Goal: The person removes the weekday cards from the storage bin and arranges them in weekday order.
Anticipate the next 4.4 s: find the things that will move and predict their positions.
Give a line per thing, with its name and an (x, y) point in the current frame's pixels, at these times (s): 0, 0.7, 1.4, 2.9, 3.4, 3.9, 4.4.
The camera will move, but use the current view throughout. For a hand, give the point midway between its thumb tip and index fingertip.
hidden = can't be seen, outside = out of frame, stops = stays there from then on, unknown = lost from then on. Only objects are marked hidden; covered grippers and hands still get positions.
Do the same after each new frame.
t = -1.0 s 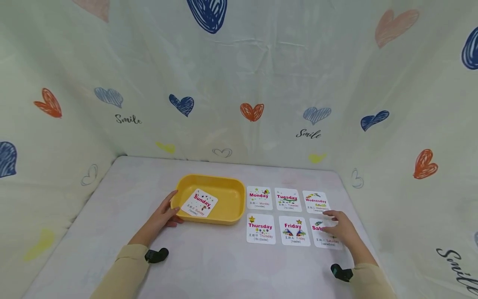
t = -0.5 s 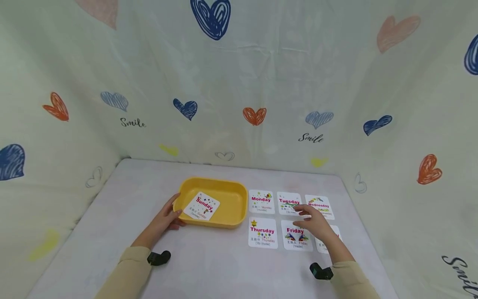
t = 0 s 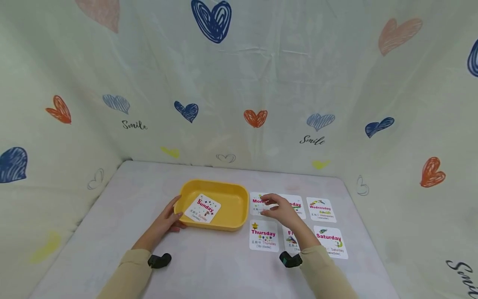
white Sunday card: (203, 209) (203, 209) (203, 209) (202, 208) (201, 207) (207, 202) (217, 204)
right hand: (259, 207) (230, 205) (217, 206) (210, 204) (208, 204) (214, 200) (226, 197)

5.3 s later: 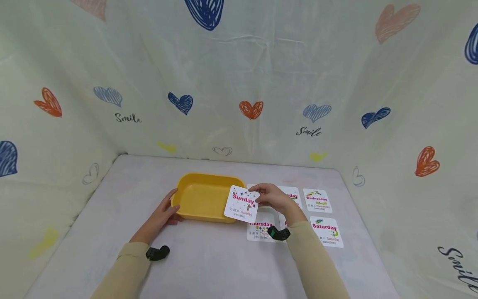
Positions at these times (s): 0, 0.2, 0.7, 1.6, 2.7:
white Sunday card: (242, 204) (247, 212) (254, 230) (262, 256) (262, 263)
right hand: (249, 198) (254, 205) (261, 219) (266, 246) (266, 254)

